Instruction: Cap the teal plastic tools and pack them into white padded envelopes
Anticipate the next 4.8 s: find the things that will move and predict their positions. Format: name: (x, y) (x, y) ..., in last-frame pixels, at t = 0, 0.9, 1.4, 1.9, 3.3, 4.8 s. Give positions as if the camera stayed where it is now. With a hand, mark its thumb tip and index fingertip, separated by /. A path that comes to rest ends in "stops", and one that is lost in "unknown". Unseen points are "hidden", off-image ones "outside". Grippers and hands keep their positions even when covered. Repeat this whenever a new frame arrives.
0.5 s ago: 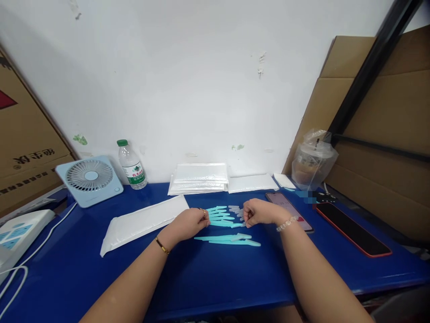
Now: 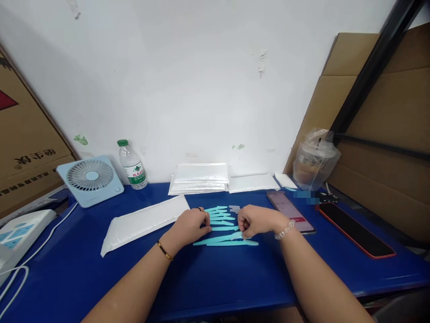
teal plastic tool: (220, 239) (220, 219) hidden hidden hidden hidden
teal plastic tool: hidden (218, 248) (223, 220) (217, 219) hidden hidden
teal plastic tool: (232, 243) (232, 243) (232, 243) (226, 254) (216, 200) (211, 206)
left hand: (211, 230)/(208, 229) (211, 220)/(211, 218) (216, 223)/(214, 226) (218, 229)/(219, 216) (207, 203)/(209, 209) (209, 216)/(207, 218)
right hand: (247, 240)/(244, 236) (241, 228)/(240, 226) (241, 223)/(241, 223) (247, 253)/(244, 245) (240, 191)/(237, 190) (232, 203)/(234, 204)

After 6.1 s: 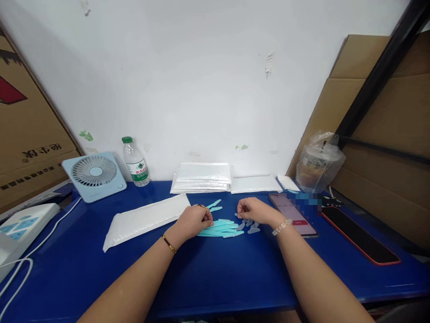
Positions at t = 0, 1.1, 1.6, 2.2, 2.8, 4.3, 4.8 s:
left hand: (213, 223)/(211, 225) (207, 210)/(205, 213) (209, 209)/(206, 212) (209, 211)/(207, 210) (216, 219)/(214, 221) stops
right hand: (239, 216)/(240, 216) (246, 217)/(244, 216) (235, 208)/(236, 209) (234, 209)/(237, 209) (235, 213)/(235, 213) (240, 222)/(241, 220) (234, 221)/(235, 220)

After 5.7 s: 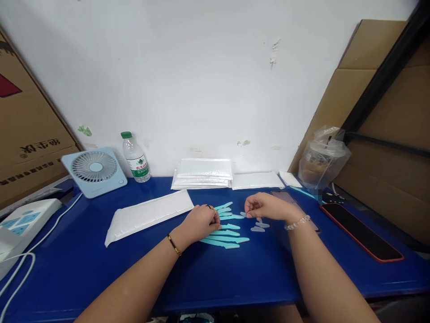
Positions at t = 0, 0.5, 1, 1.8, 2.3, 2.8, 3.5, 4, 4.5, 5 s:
teal plastic tool: (226, 227) (227, 218) (226, 215) hidden hidden hidden hidden hidden hidden hidden
teal plastic tool: (223, 232) (223, 232) (223, 232) (224, 206) (220, 202) (216, 203) hidden hidden hidden hidden
teal plastic tool: (226, 239) (226, 239) (226, 239) (226, 239) (226, 239) (226, 239) (214, 201) (218, 198) stops
clear plastic cap: hidden hidden hidden hidden hidden (262, 225) (245, 210) (242, 241) (227, 227) (236, 189)
left hand: (221, 227)/(217, 228) (220, 218)/(216, 219) (220, 216)/(217, 217) (218, 210)/(216, 214) (213, 202)/(212, 205) (217, 210)/(216, 206) (212, 207)/(211, 210) (212, 201)/(210, 206) stops
right hand: (248, 217)/(250, 216) (243, 219)/(244, 218) (239, 215)/(237, 216) (251, 211)/(250, 211) (236, 197)/(235, 201) (252, 215)/(249, 211) (245, 198)/(246, 202) (249, 238)/(239, 233) (237, 231)/(235, 231) (241, 187)/(240, 187)

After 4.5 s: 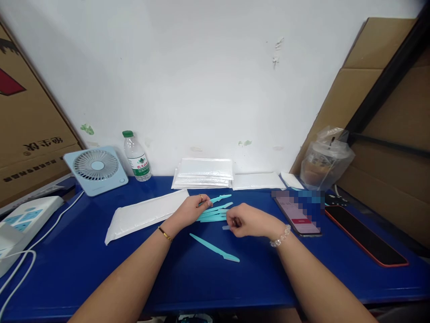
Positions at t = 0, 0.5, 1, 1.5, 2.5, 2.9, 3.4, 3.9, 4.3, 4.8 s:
teal plastic tool: (215, 249) (215, 249) (215, 249) (219, 251) (221, 208) hidden hidden hidden hidden hidden
bunch of teal plastic tools: hidden hidden hidden hidden hidden (217, 211) (222, 219) (221, 211) (209, 202) (250, 187)
clear plastic cap: (227, 228) (237, 189) (230, 196) hidden hidden hidden hidden hidden hidden hidden
clear plastic cap: (258, 231) (258, 231) (258, 231) (249, 227) (233, 206) hidden hidden hidden hidden hidden
left hand: (212, 201)/(210, 208) (212, 201)/(211, 208) (214, 202)/(213, 210) (220, 252)/(222, 239) (216, 212)/(213, 213) (217, 225)/(212, 200) (213, 225)/(215, 220) (221, 214)/(219, 213) (222, 201)/(222, 194) (184, 223)/(180, 184)
right hand: (237, 232)/(235, 232) (242, 187)/(241, 188) (232, 192)/(232, 197) (258, 230)/(256, 228) (237, 207)/(232, 206) (235, 221)/(232, 215) (231, 223)/(224, 218) (230, 201)/(226, 180) (212, 223)/(213, 187) (232, 188)/(229, 199)

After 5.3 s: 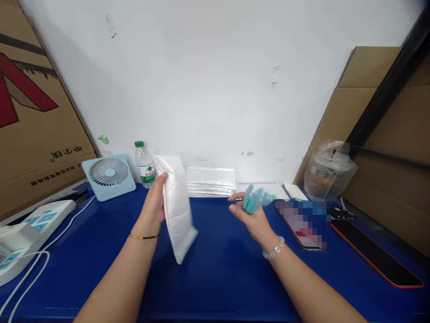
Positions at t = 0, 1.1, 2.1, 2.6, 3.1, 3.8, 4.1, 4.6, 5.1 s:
white padded envelope: (176, 208) (200, 211) (175, 190) (184, 196) (292, 148) (258, 188) stops
white padded envelope: (210, 177) (210, 177) (210, 177) (210, 177) (210, 177) (210, 177) (209, 177) (181, 200) (178, 187)
bunch of teal plastic tools: (255, 199) (247, 222) hidden hidden hidden hidden hidden hidden hidden
left hand: (171, 178)/(176, 174) (194, 192)/(211, 193) (178, 187)/(192, 181) (179, 189)/(191, 180) (179, 184)/(191, 182) (187, 190)/(194, 190) (191, 192)/(199, 195) (176, 187)/(182, 185) (193, 191)/(184, 177)
right hand: (230, 210)/(230, 202) (214, 216)/(198, 215) (196, 200)/(195, 198) (195, 212)/(194, 204) (290, 168)/(290, 169) (247, 175)/(249, 176) (231, 175)/(234, 176) (220, 215)/(215, 213) (216, 207)/(210, 208)

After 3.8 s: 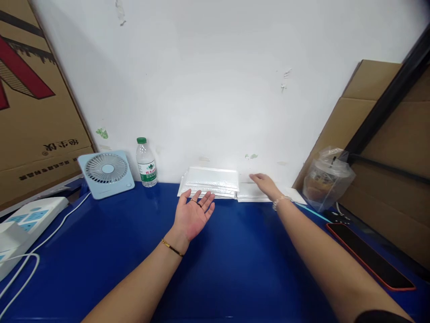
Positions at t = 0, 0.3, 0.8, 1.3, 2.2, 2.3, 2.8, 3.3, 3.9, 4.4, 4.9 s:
white padded envelope: (212, 178) (214, 178) (189, 201) (187, 188) (151, 183) (153, 184) (133, 173) (159, 211) stops
bunch of teal plastic tools: hidden hidden hidden (223, 231) (230, 221) (227, 226) (222, 229) (220, 235) (232, 251) stops
teal plastic tool: hidden hidden hidden hidden hidden hidden hidden hidden (230, 226) (222, 217) (226, 216)
left hand: (193, 190)/(200, 191) (197, 192)/(204, 196) (182, 187)/(188, 185) (206, 193)/(195, 177) (152, 176)/(155, 170) (152, 176)/(156, 172) (150, 173)/(146, 162) (187, 213)/(182, 189) (219, 230)/(216, 230) (218, 223)/(215, 218) (217, 226)/(212, 227)
right hand: (251, 177)/(252, 179) (236, 176)/(238, 178) (230, 218)/(225, 216) (221, 209)/(215, 209) (243, 207)/(249, 222) (239, 211)/(244, 223) (235, 215)/(237, 219) (230, 236)/(221, 223) (243, 222)/(241, 222) (249, 221)/(248, 218) (248, 227)/(251, 226)

